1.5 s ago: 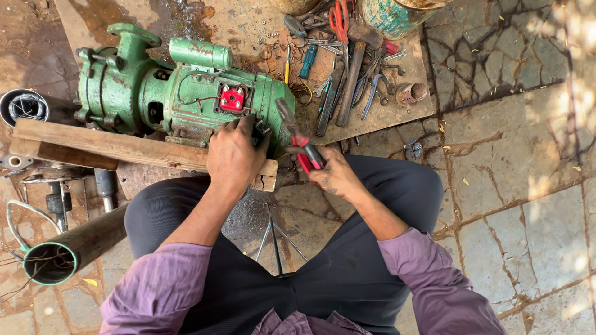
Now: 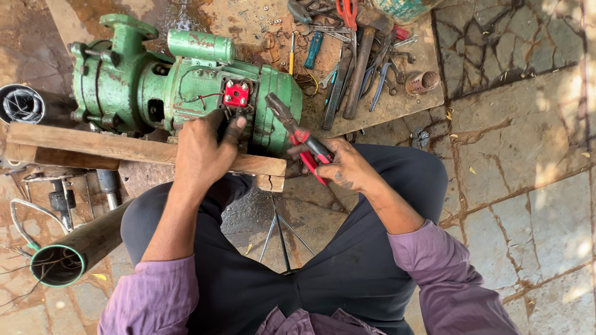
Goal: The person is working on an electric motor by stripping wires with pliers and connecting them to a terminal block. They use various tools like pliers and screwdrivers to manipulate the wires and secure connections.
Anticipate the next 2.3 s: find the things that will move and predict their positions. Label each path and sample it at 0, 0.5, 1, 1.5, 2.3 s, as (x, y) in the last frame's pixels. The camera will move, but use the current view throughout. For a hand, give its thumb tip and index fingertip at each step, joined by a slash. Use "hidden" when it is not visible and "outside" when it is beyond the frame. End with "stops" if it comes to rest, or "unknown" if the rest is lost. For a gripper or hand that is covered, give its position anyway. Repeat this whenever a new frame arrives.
red and black handled pliers: (299, 136) (299, 135) (294, 130) (294, 128) (287, 124)
short black motor wire: (230, 115) (232, 118) (261, 119) (252, 110) (242, 96)
left hand: (243, 120)/(233, 117) (248, 124)/(229, 128) (271, 127)/(253, 114) (272, 122)/(246, 103) (251, 101)/(242, 102)
right hand: (320, 174)/(294, 144) (322, 173)/(294, 143) (314, 167)/(301, 141) (315, 158)/(308, 135) (301, 154)/(304, 149)

